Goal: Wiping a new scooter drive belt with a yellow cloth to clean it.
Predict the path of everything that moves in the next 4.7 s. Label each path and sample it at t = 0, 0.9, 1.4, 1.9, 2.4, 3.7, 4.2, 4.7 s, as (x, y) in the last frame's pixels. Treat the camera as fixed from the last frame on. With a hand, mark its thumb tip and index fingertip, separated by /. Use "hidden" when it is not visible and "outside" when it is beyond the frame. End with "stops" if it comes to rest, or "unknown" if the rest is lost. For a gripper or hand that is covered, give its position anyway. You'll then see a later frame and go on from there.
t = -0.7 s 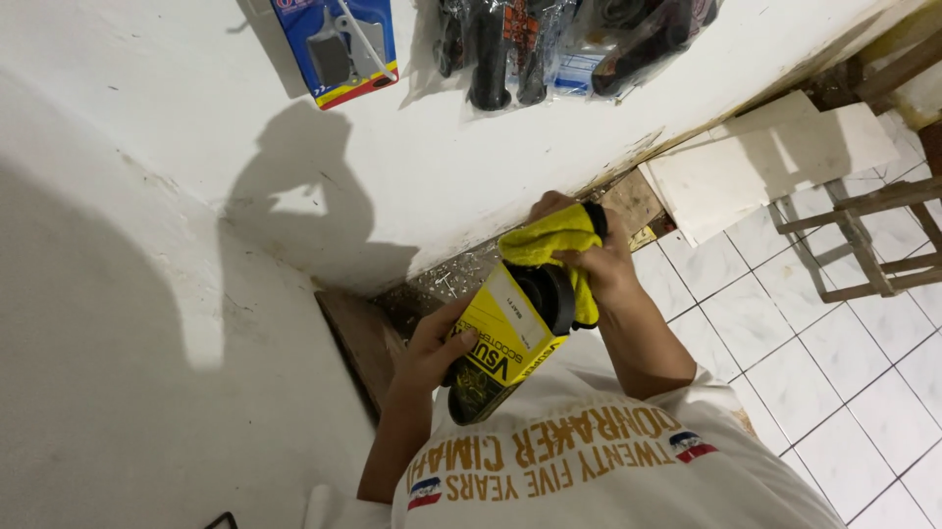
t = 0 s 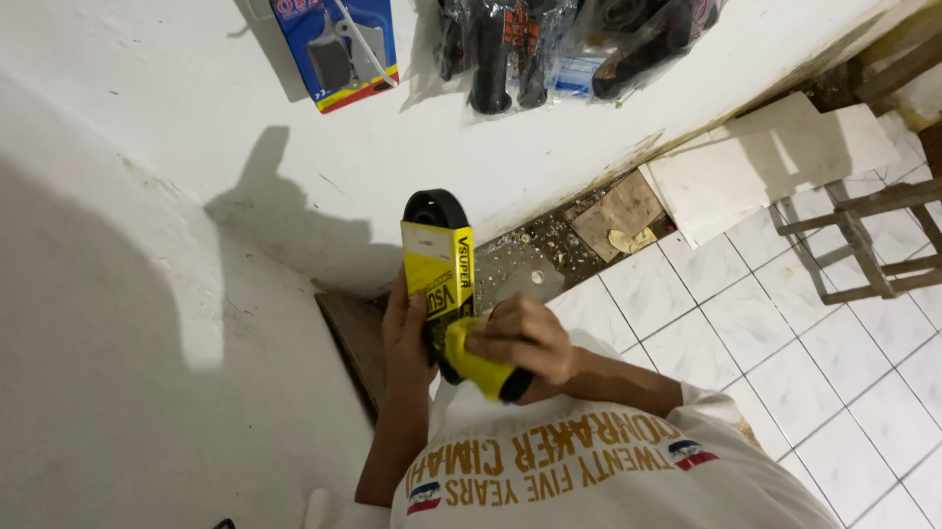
black drive belt in yellow sleeve: (439, 273) (477, 294) (473, 290) (476, 267) (460, 277) (463, 278) (474, 263) (482, 262)
yellow cleaning cloth: (483, 360) (516, 273) (520, 276) (493, 283) (498, 272) (491, 281) (476, 302) (465, 323)
left hand: (423, 297)/(420, 264) (450, 301)/(463, 273) (453, 310)/(448, 277) (490, 333)/(449, 281) (484, 331)/(452, 286) (498, 341)/(478, 308) (498, 349)/(492, 321) (500, 350)/(492, 318)
right hand: (483, 364)/(479, 335) (510, 299)/(507, 259) (513, 305)/(515, 265) (479, 302)/(495, 261) (487, 291)/(521, 253) (468, 281)/(492, 253) (450, 315)/(482, 283) (450, 325)/(462, 300)

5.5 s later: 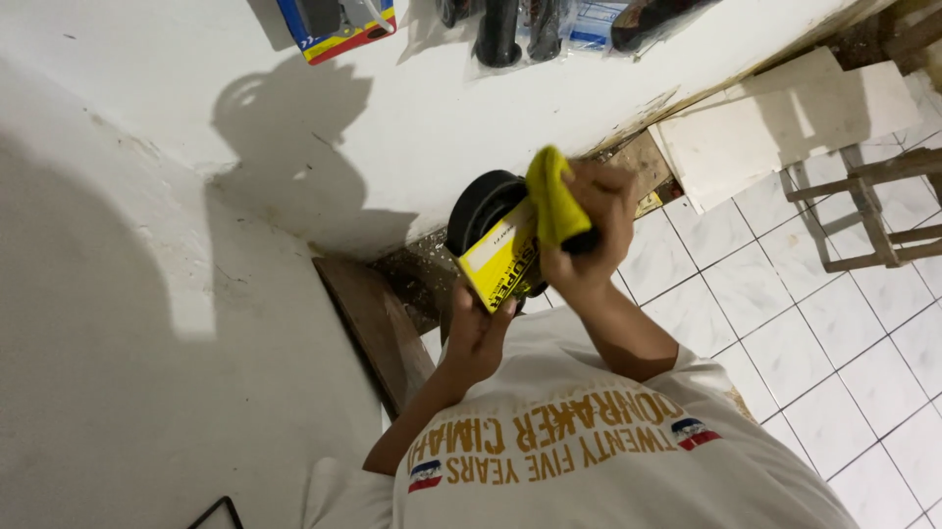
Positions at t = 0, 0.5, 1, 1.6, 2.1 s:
black drive belt in yellow sleeve: (497, 247) (496, 243) (491, 241) (482, 249) (470, 243)
yellow cleaning cloth: (558, 203) (558, 208) (553, 210) (542, 234) (526, 237)
left hand: (507, 308)/(491, 278) (507, 304)/(491, 276) (502, 309)/(485, 267) (455, 311)/(480, 271) (445, 304)/(487, 270)
right hand: (531, 227)/(562, 182) (533, 227)/(568, 199) (541, 231)/(576, 202) (515, 259)/(554, 231) (513, 268)/(534, 226)

